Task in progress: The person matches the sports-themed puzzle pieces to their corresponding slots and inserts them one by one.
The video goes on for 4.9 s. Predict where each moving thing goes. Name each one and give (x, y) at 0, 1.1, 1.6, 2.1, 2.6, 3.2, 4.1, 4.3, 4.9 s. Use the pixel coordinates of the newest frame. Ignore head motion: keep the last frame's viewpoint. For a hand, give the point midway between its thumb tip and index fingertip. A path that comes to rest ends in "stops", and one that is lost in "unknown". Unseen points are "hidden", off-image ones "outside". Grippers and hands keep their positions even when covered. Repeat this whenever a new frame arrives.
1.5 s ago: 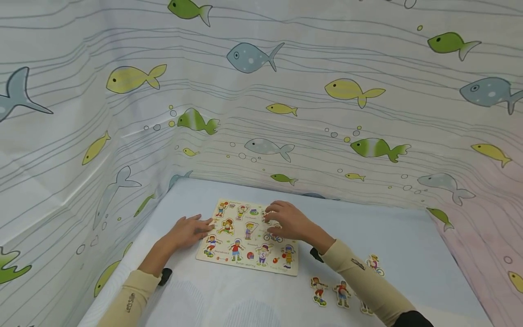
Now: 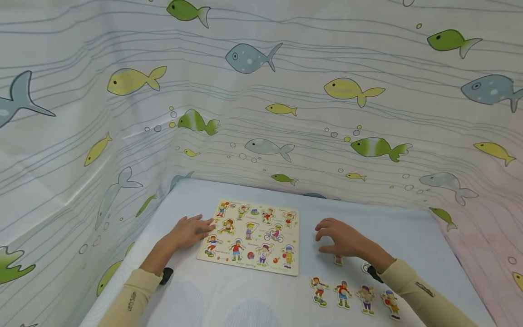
puzzle piece of child in purple: (337, 257) (338, 254) (338, 253) (338, 251) (329, 249) (308, 243) (289, 235) (283, 233) (267, 228)
right hand: (315, 248) (335, 257) (333, 256) (333, 254) (323, 252) (303, 246) (283, 237) (278, 235) (263, 230)

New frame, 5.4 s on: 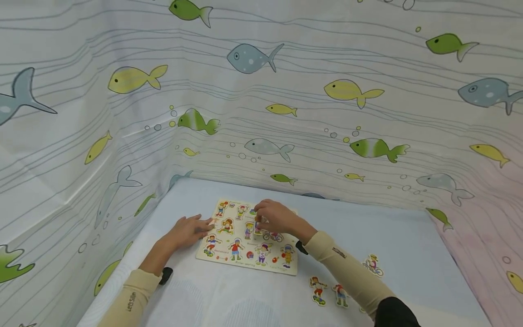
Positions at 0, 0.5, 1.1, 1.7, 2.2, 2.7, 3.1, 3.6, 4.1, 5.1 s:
right hand: (252, 227) (244, 228) (243, 232) (243, 233) (247, 229) (253, 226) (262, 224) (277, 224) (295, 227) (325, 244)

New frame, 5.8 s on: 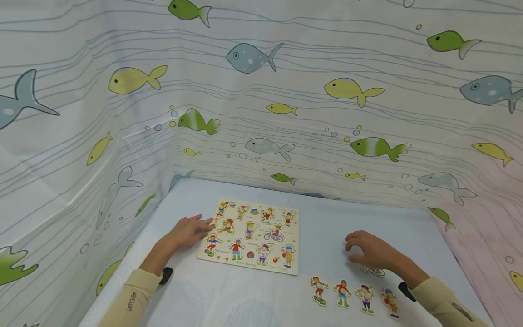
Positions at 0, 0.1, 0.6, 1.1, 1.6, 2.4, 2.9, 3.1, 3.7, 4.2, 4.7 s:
cyclist puzzle piece: (373, 268) (373, 268) (374, 266) (374, 265) (373, 265) (358, 254) (339, 244) (331, 241) (310, 230) (294, 227) (280, 230)
right hand: (343, 258) (348, 261) (362, 267) (368, 268) (368, 268) (354, 255) (335, 247) (327, 242) (306, 233) (290, 230) (276, 231)

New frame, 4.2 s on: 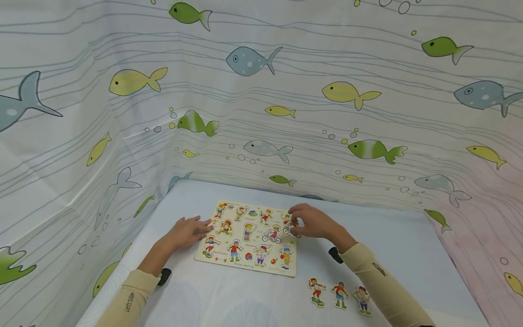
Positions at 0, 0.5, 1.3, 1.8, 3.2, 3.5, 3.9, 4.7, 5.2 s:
cyclist puzzle piece: (292, 228) (279, 231) (272, 234) stops
right hand: (288, 231) (274, 232) (267, 236) (267, 236) (275, 236) (282, 243) (294, 253) (311, 287) (313, 294)

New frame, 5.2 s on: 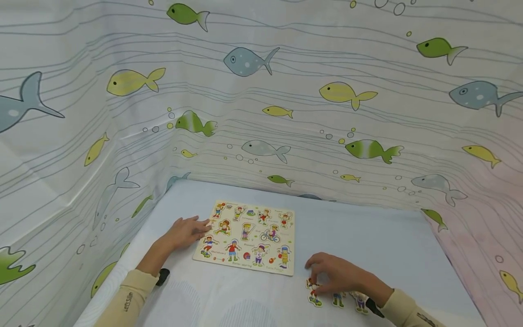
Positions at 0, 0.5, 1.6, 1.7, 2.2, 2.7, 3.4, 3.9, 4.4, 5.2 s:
skateboarder puzzle piece: (314, 292) (313, 291) (308, 276) (307, 271) (294, 252) (263, 245) (234, 242) (218, 243) (208, 246) (208, 246)
right hand: (311, 293) (310, 293) (305, 276) (304, 272) (291, 254) (260, 246) (232, 243) (214, 243) (205, 245) (203, 245)

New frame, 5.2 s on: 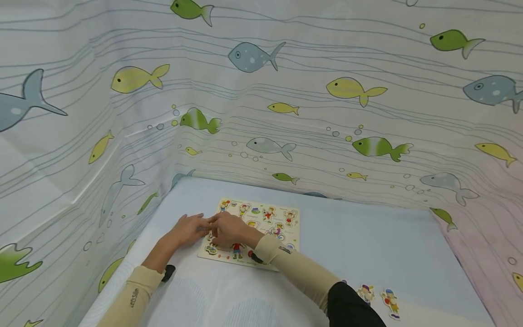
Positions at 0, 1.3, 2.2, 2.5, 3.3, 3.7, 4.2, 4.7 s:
right hand: (208, 243) (208, 245) (235, 242) (246, 243) (266, 245) (279, 248) (294, 254) (309, 258)

